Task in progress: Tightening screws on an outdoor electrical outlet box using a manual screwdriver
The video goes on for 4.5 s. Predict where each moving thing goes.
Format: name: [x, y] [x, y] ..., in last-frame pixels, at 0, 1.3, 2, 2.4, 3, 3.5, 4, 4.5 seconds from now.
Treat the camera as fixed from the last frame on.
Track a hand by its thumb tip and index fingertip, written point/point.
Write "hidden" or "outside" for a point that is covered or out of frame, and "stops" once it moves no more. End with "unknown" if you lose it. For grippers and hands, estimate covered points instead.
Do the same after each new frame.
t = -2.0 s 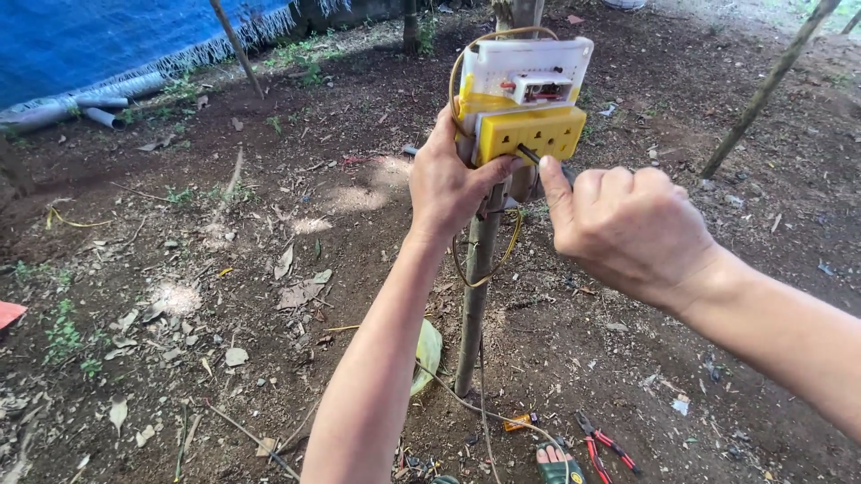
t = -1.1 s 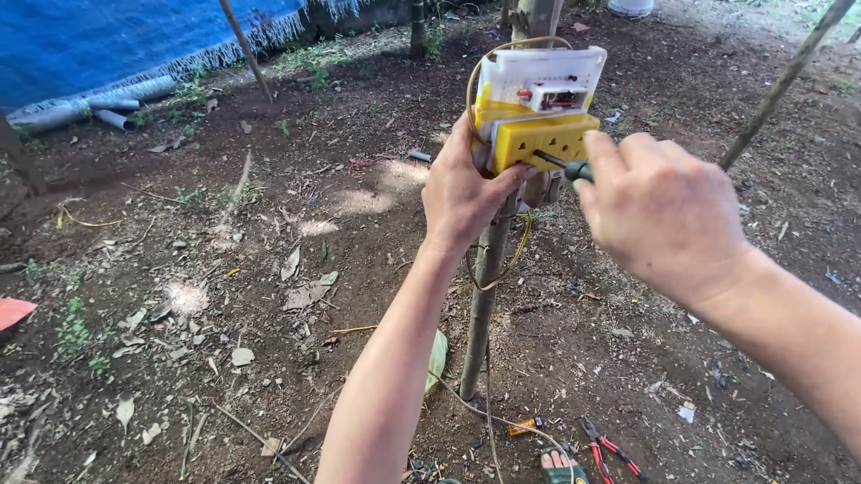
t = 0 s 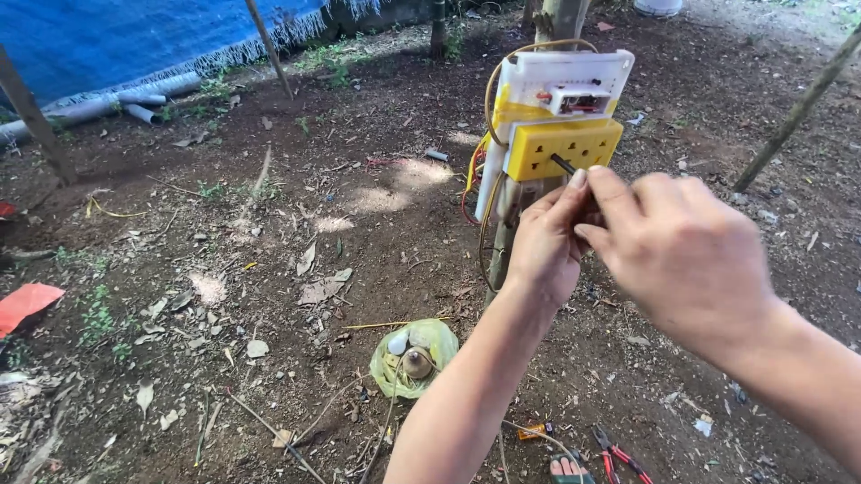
dark green-handled screwdriver: [579, 176] [591, 175] [586, 178] [597, 174] [594, 182] [605, 184] [571, 170] [619, 175]
left hand: [584, 177]/[596, 186] [523, 182]/[480, 138] [519, 194]/[489, 151] [516, 194]/[496, 160] [558, 210]/[553, 211] [579, 213]/[589, 209] [523, 178]/[482, 130] [541, 180]/[482, 135]
right hand: [584, 238]/[602, 173] [588, 207]/[600, 170] [586, 217]/[595, 171] [591, 194]/[624, 156] [618, 218]/[606, 189] [619, 206]/[626, 183] [616, 194]/[593, 165] [630, 190]/[620, 161]

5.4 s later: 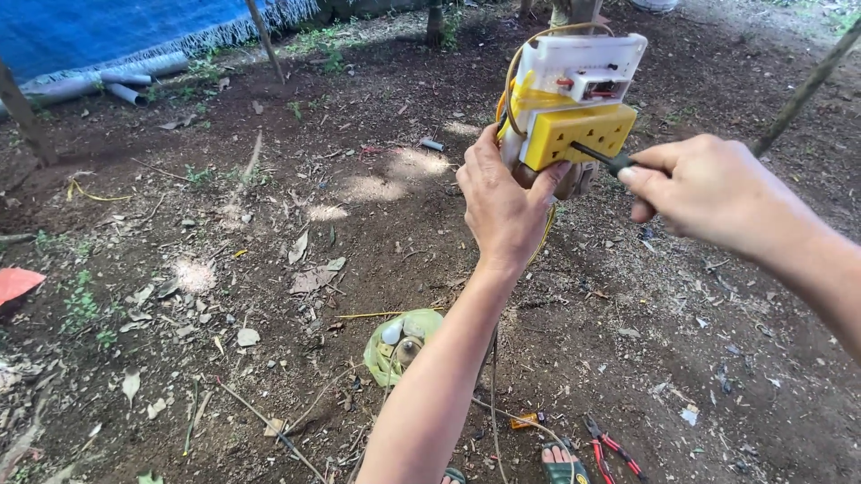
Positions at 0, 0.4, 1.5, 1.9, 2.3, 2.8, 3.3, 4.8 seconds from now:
dark green-handled screwdriver: [624, 167] [610, 166] [623, 172] [650, 181] [634, 193] [629, 190] [637, 186] [633, 183]
left hand: [562, 164]/[494, 128] [563, 163]/[495, 127] [628, 176]/[627, 179] [631, 177]/[634, 177] [616, 164]/[631, 159] [616, 172]/[621, 157] [617, 175]/[621, 145] [623, 189]/[618, 152]
right hand: [623, 174]/[615, 183] [610, 192]/[624, 148] [630, 217]/[629, 155] [666, 195]/[710, 203] [624, 228]/[666, 183] [655, 214]/[653, 194] [638, 241]/[653, 167] [667, 222]/[667, 185]

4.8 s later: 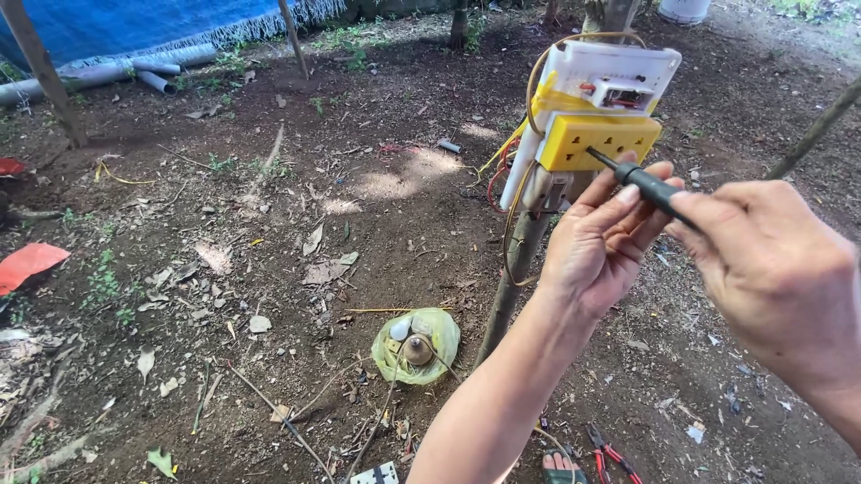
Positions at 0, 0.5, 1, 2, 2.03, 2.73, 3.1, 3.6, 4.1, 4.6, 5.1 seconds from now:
dark green-handled screwdriver: [647, 187] [644, 192] [650, 194] [649, 195] [649, 197] [654, 197] [646, 202] [649, 198] [649, 195] [701, 204] [711, 227]
left hand: [637, 192]/[634, 157] [630, 193]/[633, 160] [629, 186]/[636, 160] [628, 188]/[635, 158] [629, 189]/[634, 158] [634, 198]/[629, 164] [632, 194]/[626, 164] [630, 192]/[623, 165] [632, 193]/[632, 162] [651, 218]/[648, 187] [558, 160]/[587, 117]
right hand: [679, 226]/[681, 190] [667, 243]/[672, 211] [688, 235]/[670, 215] [698, 238]/[670, 225] [694, 241]/[667, 226] [665, 250]/[696, 209] [654, 263]/[681, 208] [657, 255]/[687, 206] [669, 241]/[679, 205] [730, 223]/[756, 209] [748, 253]/[773, 251]

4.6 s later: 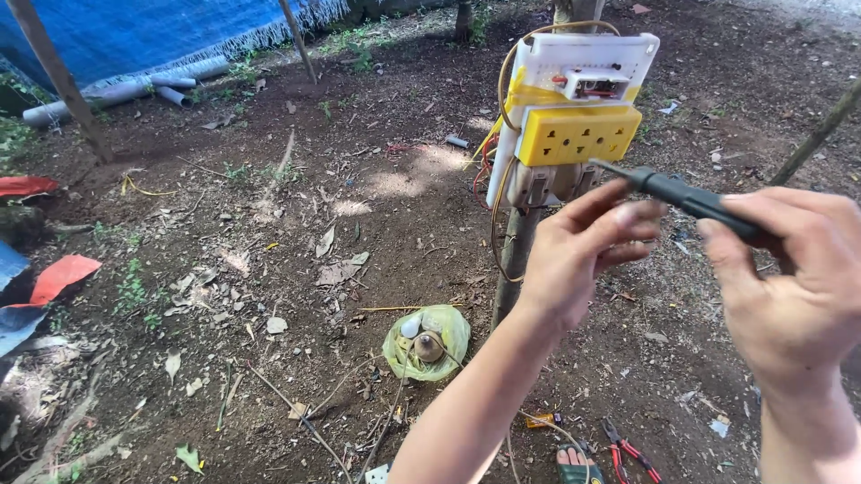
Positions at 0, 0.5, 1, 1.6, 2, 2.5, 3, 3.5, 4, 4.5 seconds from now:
dark green-handled screwdriver: [679, 196] [699, 219] [598, 213] [591, 218] [653, 206] [669, 188] [662, 186] [659, 172] [647, 186] [659, 164]
left hand: [631, 213]/[631, 179] [539, 156]/[561, 112] [539, 149]/[560, 108] [539, 154]/[558, 112] [542, 151]/[565, 111] [545, 147]/[567, 109] [549, 149]/[569, 109] [555, 151]/[572, 106] [623, 177]/[639, 157] [588, 260]/[595, 247]
right hand: [710, 215]/[736, 200] [737, 244]/[764, 242] [614, 238]/[627, 233] [602, 244]/[612, 238] [671, 232]/[698, 232] [690, 212]/[715, 212] [682, 208]/[708, 208] [649, 196]/[653, 158] [615, 243]/[666, 178] [702, 168]/[727, 208]

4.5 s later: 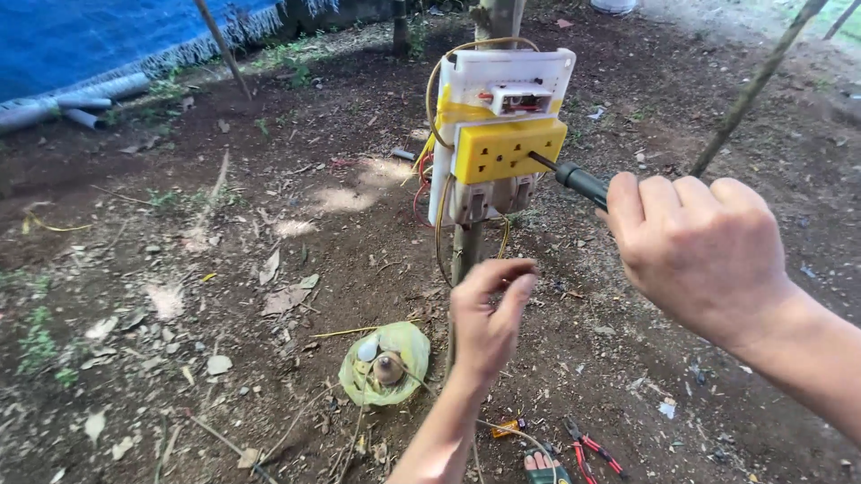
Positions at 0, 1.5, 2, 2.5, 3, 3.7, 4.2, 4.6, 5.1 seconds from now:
dark green-handled screwdriver: [583, 181] [596, 201] [595, 200] [599, 194] [600, 195] [585, 194] [586, 192] [580, 191] [578, 197]
left hand: [529, 278]/[534, 264] [587, 195]/[602, 182] [578, 190]/[596, 175] [577, 184]/[588, 168] [577, 184]/[583, 162] [573, 182]/[575, 159] [570, 179]/[572, 159] stops
right hand: [621, 184]/[647, 220] [625, 236]/[681, 246] [622, 222]/[636, 277] [627, 220]/[636, 229] [623, 224]/[637, 223] [607, 228]/[627, 190] [638, 207]/[626, 187] [609, 229]/[616, 188] [628, 226]/[614, 194]

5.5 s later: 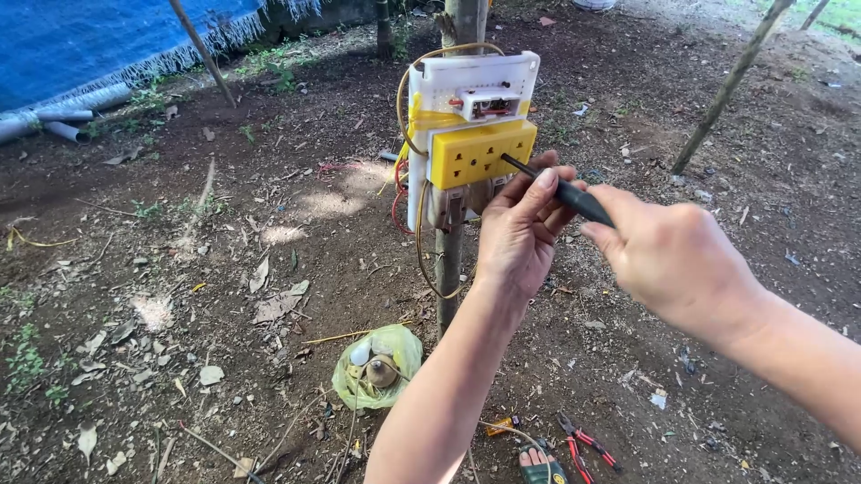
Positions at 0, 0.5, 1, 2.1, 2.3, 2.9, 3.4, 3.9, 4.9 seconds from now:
dark green-handled screwdriver: [564, 192] [562, 192] [567, 191] [567, 185] [580, 187] [569, 184] [571, 194] [581, 186] [567, 186]
right hand: [588, 232]/[585, 198] [585, 229]/[585, 184] [589, 229]/[588, 180] [599, 206]/[593, 177] [598, 207]/[601, 165] [588, 213]/[586, 172] [583, 217]/[591, 195] [597, 204]/[596, 179] [584, 216]/[581, 176]

